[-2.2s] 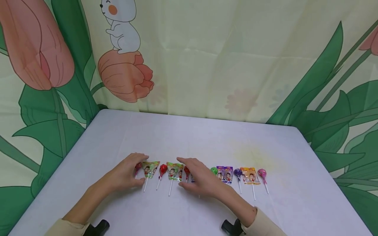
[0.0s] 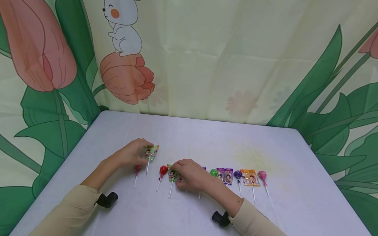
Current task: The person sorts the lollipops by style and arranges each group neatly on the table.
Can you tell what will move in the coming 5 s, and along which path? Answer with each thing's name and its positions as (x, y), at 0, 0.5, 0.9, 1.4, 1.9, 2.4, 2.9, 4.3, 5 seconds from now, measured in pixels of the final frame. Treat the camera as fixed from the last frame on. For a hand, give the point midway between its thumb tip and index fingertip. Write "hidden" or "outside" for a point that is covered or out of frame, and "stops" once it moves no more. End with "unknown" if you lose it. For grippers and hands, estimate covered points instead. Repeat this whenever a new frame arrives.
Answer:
green flat-wrapped lollipop: (151, 153) (152, 143) (154, 140) stops
green flat-wrapped lollipop: (174, 174) (174, 173) (174, 174) (175, 174) (175, 173) (174, 165) (173, 154) (167, 140) (166, 142)
left hand: (152, 155) (154, 146) (156, 142) stops
right hand: (176, 177) (176, 177) (176, 177) (176, 177) (176, 175) (177, 167) (175, 156) (168, 141) (168, 142)

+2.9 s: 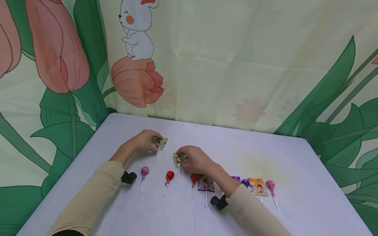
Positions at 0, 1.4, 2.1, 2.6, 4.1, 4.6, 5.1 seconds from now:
green flat-wrapped lollipop: (180, 159) (174, 144) stops
right hand: (182, 160) (175, 145) (175, 146) (179, 146) (190, 161) (197, 166) (202, 169)

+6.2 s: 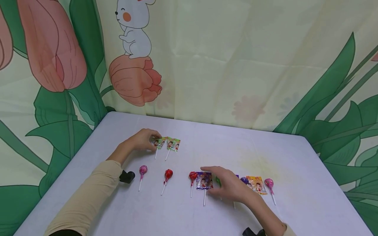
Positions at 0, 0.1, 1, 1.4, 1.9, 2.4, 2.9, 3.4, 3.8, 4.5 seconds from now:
purple flat-wrapped lollipop: (204, 180) (204, 180) (205, 180) (205, 180) (205, 178) (205, 174) (204, 169) (201, 163) (197, 157) (192, 151)
right hand: (206, 181) (207, 182) (207, 181) (208, 180) (209, 178) (208, 175) (207, 169) (204, 164) (200, 159) (195, 153)

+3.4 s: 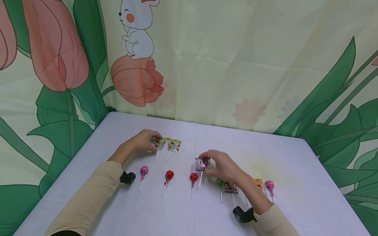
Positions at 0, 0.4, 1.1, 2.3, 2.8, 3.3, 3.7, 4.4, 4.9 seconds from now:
purple flat-wrapped lollipop: (203, 164) (199, 159) (193, 152) (189, 148) stops
right hand: (205, 165) (202, 160) (196, 154) (192, 149) (192, 149) (191, 151) (191, 149) (193, 153) (195, 159)

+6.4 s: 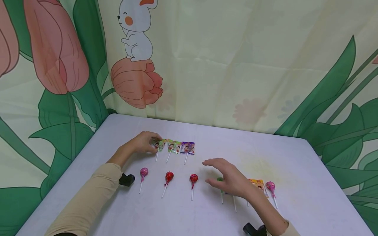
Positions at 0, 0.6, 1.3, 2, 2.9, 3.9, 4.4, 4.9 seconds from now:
purple flat-wrapped lollipop: (230, 187) (230, 187) (230, 187) (230, 187) (232, 185) (231, 183) (231, 181) (230, 176)
right hand: (206, 173) (212, 174) (221, 176) (228, 182) (234, 188) (234, 185) (234, 183) (233, 179)

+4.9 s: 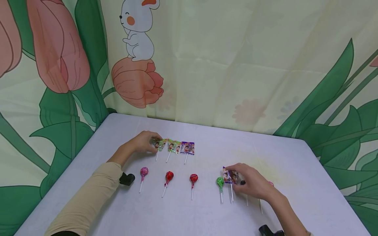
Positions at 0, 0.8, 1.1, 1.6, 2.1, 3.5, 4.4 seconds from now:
purple flat-wrapped lollipop: (230, 176) (222, 169) (219, 166) (214, 163) (210, 160) (202, 152) (201, 150)
right hand: (233, 178) (224, 172) (220, 169) (216, 166) (212, 164) (204, 155) (203, 153)

